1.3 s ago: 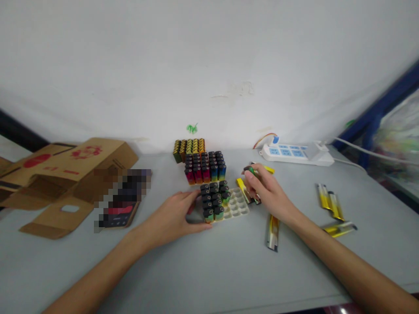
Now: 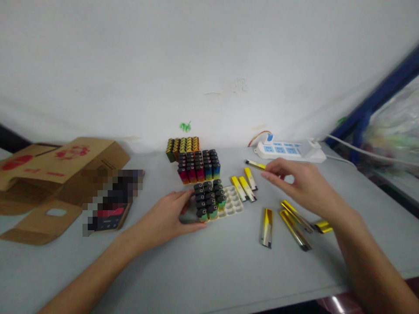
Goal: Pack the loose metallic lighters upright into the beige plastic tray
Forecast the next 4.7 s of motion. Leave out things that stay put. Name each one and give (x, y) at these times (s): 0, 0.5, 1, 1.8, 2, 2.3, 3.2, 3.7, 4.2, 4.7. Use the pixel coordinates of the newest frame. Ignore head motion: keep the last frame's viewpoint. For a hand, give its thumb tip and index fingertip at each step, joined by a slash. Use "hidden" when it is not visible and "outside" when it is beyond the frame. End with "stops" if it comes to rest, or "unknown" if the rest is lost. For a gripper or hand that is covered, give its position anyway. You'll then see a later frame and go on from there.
green metallic lighter: hidden hidden hidden (274, 166) (259, 162) (256, 175) (229, 206) (222, 209) stops
yellow metallic lighter: (251, 179) (251, 179) (251, 179) (251, 179) (251, 179) (251, 179) (251, 179) (251, 179) (249, 178) (250, 169)
yellow metallic lighter: (323, 227) (320, 229) (282, 201) (292, 205) stops
yellow metallic lighter: (314, 192) (314, 190) (267, 178) (259, 178) stops
yellow metallic lighter: (267, 227) (267, 227) (261, 204) stops
yellow metallic lighter: (297, 215) (296, 216) (271, 205) (271, 210) stops
pair of yellow metallic lighters: (294, 229) (295, 229) (258, 232) stops
right hand: (262, 175)/(264, 177) (296, 221)/(294, 192) (270, 186)/(265, 178) (266, 153)/(265, 159) (253, 148)/(253, 162) (247, 168)/(260, 186) (227, 207)/(226, 197) (220, 216)/(226, 204) (249, 179)/(251, 173) (252, 173)/(251, 165)

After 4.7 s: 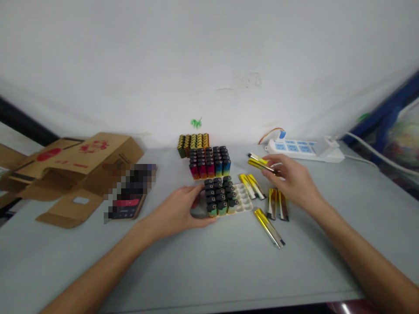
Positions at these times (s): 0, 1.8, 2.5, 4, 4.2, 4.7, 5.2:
yellow metallic lighter: (261, 166) hidden (243, 184) (236, 181) stops
yellow metallic lighter: (256, 186) (256, 186) hidden (265, 171) (271, 171) (275, 173) (267, 171)

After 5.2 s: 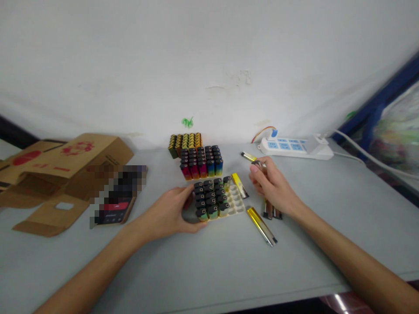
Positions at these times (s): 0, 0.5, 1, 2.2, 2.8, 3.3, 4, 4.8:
yellow metallic lighter: (259, 170) (237, 183) (232, 187) (228, 186) stops
yellow metallic lighter: (239, 185) hidden hidden (252, 176) (250, 174) (257, 176) (264, 172) (235, 191)
right hand: (250, 168)/(252, 172) (238, 185)/(237, 182) (231, 193)/(230, 184) (252, 180)/(251, 173) (251, 174)/(253, 162) (251, 170)/(246, 171) (252, 168)/(267, 184) (236, 193)/(236, 187)

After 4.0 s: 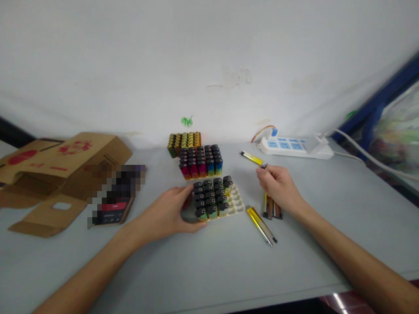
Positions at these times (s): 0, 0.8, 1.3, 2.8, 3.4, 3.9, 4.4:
yellow metallic lighter: (264, 172) (234, 191) (233, 191) stops
yellow metallic lighter: (251, 158) (251, 158) (251, 158) (248, 162) (260, 165) (253, 155) hidden
right hand: (251, 167)/(267, 183) (236, 193)/(235, 187) (233, 194)/(233, 188) (246, 169)/(251, 161) (249, 161)/(257, 179) (245, 156)/(258, 168) unknown

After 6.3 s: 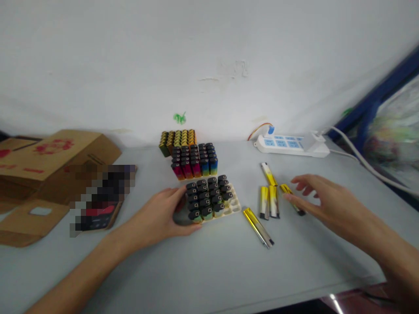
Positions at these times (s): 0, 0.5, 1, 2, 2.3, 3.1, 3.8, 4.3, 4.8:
yellow metallic lighter: (293, 199) (290, 176) (253, 160) (255, 169) (251, 168) (231, 204) stops
yellow metallic lighter: (268, 174) (268, 174) (268, 174) (268, 174) (268, 174) (268, 174) (267, 174) (266, 164) (268, 164)
right hand: (284, 191)/(289, 186) (288, 177)/(291, 172) (253, 146)/(249, 147) (251, 161)/(256, 177) (251, 153)/(235, 166) (230, 207)/(233, 198) (261, 163)/(268, 165) (258, 164)/(263, 167) (259, 150)/(269, 174)

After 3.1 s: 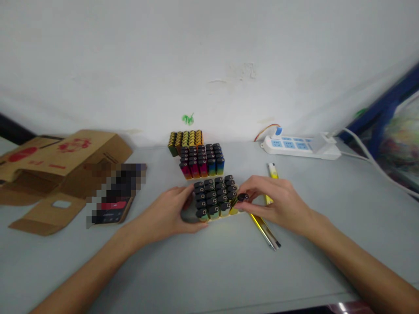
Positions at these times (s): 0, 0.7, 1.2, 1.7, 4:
yellow metallic lighter: (273, 172) (275, 176) (273, 165) (275, 165) (237, 182)
right hand: (237, 207)/(240, 198) (268, 164)/(276, 167) (265, 165)/(270, 168) (267, 151)/(276, 175) (268, 187)/(277, 185)

